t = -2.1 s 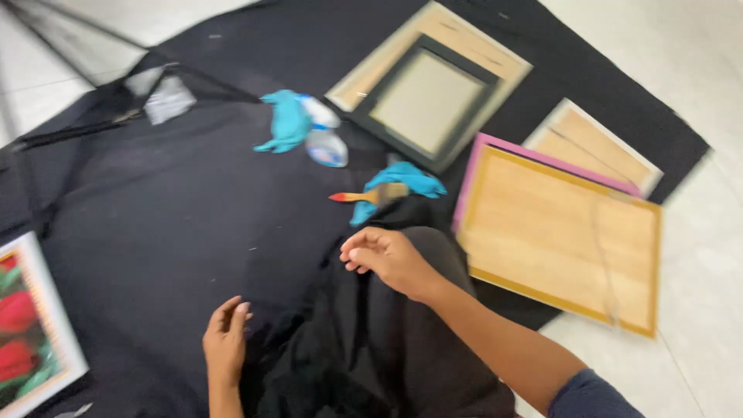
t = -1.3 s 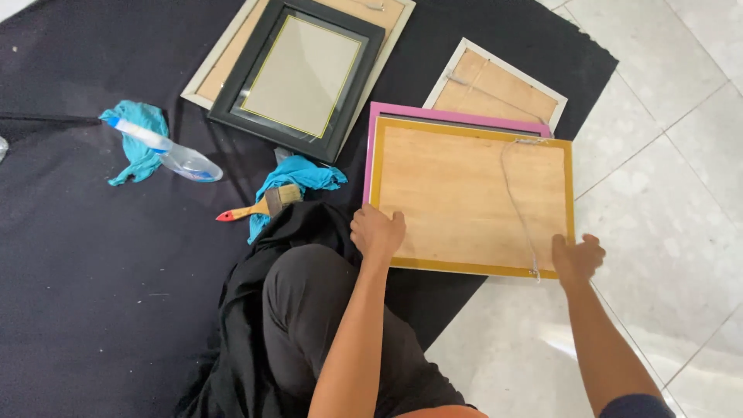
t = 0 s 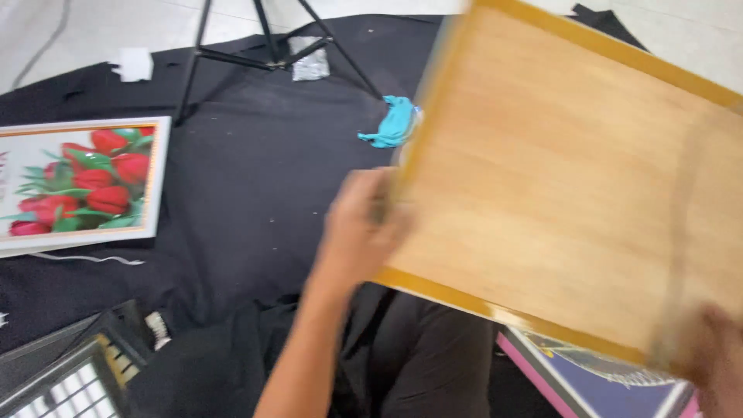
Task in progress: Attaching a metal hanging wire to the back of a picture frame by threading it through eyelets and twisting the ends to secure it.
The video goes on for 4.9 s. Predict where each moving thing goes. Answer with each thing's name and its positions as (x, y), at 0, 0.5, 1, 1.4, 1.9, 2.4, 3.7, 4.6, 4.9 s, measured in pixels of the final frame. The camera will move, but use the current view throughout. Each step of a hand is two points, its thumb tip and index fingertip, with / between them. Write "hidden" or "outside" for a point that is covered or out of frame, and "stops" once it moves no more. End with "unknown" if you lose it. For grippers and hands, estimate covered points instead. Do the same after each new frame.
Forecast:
large yellow-edged picture frame with plywood back: (592, 192) (230, 157) (249, 179) (248, 187) (239, 188) stops
metal hanging wire: (681, 221) (296, 140) (306, 166) (303, 173) (290, 176) (295, 178) stops
left hand: (406, 217)/(400, 180) (147, 239)/(133, 234) (175, 237)/(169, 232) (175, 243)/(169, 239) (243, 230)/(229, 219) (334, 229)/(328, 233) (332, 238)/(326, 237) (312, 230)/(310, 233) (319, 235)/(318, 224)

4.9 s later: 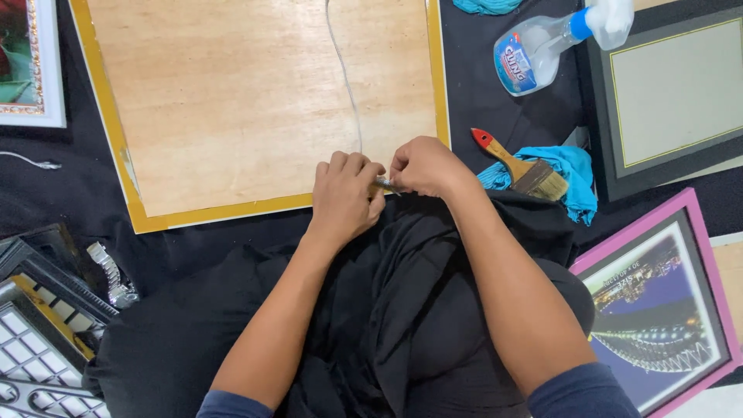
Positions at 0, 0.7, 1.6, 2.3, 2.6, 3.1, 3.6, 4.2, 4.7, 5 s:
left hand: (375, 188)/(378, 169) (384, 186)/(377, 179) (391, 181)/(374, 176) (392, 182)/(385, 181) (391, 185)/(384, 183) (391, 187)/(384, 185) (390, 187)/(383, 186) stops
right hand: (401, 183)/(398, 183) (398, 179)/(393, 180) (398, 163)/(401, 171) (405, 170)/(409, 180) (404, 176)/(407, 180) (406, 173)/(404, 179) (407, 173)/(400, 178) (405, 176)/(401, 180) (403, 176)/(401, 181) (398, 172)/(400, 174)

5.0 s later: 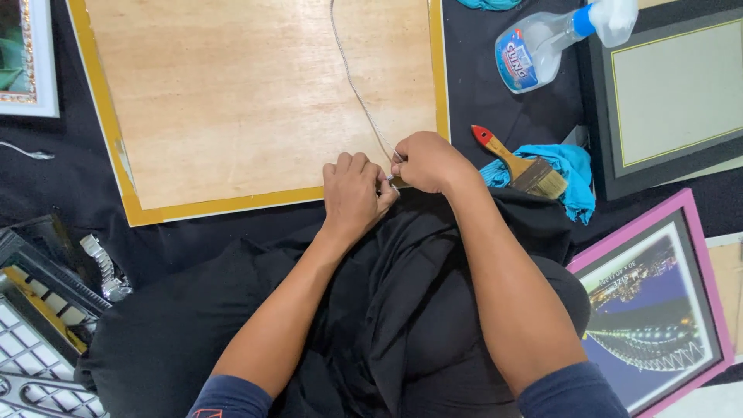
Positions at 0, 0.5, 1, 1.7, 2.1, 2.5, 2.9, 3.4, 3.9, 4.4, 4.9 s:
right hand: (398, 166)/(399, 169) (398, 162)/(402, 168) (400, 163)/(404, 168) (398, 170)/(399, 174) (397, 168)/(396, 172) (395, 158)/(394, 160) (395, 151)/(398, 154) (401, 163)/(400, 167) (398, 159)/(398, 163) (399, 165)/(397, 165) (399, 167)/(392, 169)

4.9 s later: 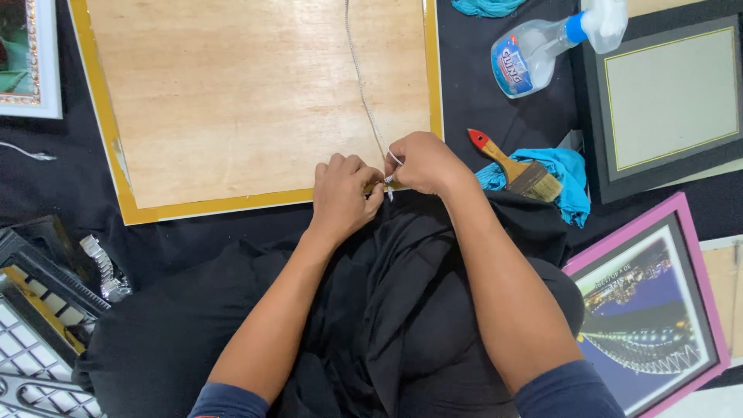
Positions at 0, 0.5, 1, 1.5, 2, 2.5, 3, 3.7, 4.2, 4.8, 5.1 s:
metal hanging wire: (360, 81) (357, 82) (363, 83) (368, 83) (362, 83) (366, 83) (369, 84) (369, 80) (393, 77) (378, 80) (368, 78)
left hand: (379, 184)/(378, 182) (387, 182)/(381, 180) (382, 179)/(372, 178) (382, 186)/(376, 181) (381, 186)/(371, 185) (377, 182)/(369, 182) (377, 182)/(373, 179) (378, 184)/(376, 179) (379, 179)/(363, 176) stops

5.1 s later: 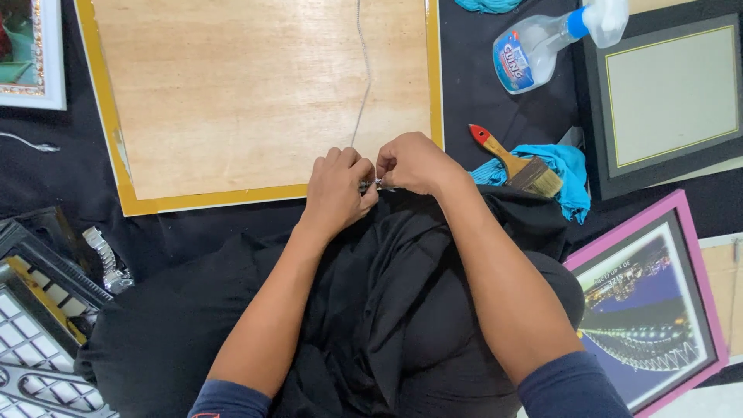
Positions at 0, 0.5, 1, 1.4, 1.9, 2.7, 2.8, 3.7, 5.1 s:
left hand: (377, 185)/(368, 179) (376, 184)/(366, 182) (370, 175)/(369, 176) (375, 173)/(366, 175) (376, 177)/(374, 169) (378, 172)/(375, 163) (378, 172)/(374, 165) stops

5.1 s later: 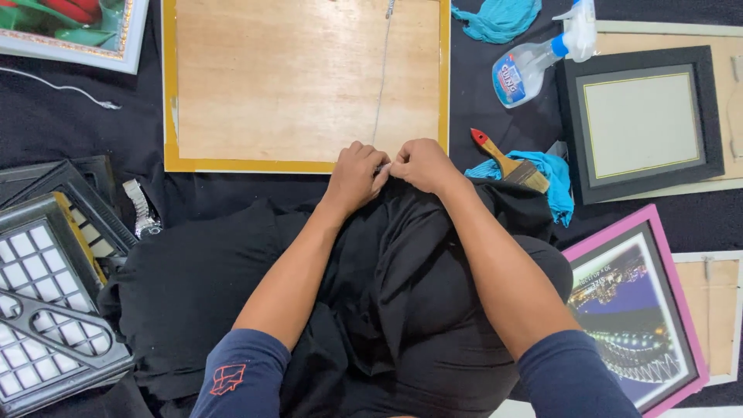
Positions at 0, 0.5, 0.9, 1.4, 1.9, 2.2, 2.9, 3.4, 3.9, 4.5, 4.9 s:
metal hanging wire: (383, 80) (383, 81) (381, 82) (378, 86) (368, 95) (378, 95) (387, 93) stops
left hand: (390, 167)/(385, 164) (389, 167)/(385, 165) (389, 164)/(385, 165) (383, 173)/(381, 163) (377, 149)/(375, 135) (397, 181)/(393, 170) (382, 175)/(380, 182) (385, 163)/(382, 152) (383, 172)/(383, 173) (384, 167)/(378, 177) (401, 178)/(387, 178)
right hand: (394, 163)/(401, 167) (396, 166)/(398, 164) (391, 171)/(401, 177) (419, 158)/(409, 160) (400, 154)/(400, 156) (403, 144)/(399, 149) (404, 130)/(398, 139) stops

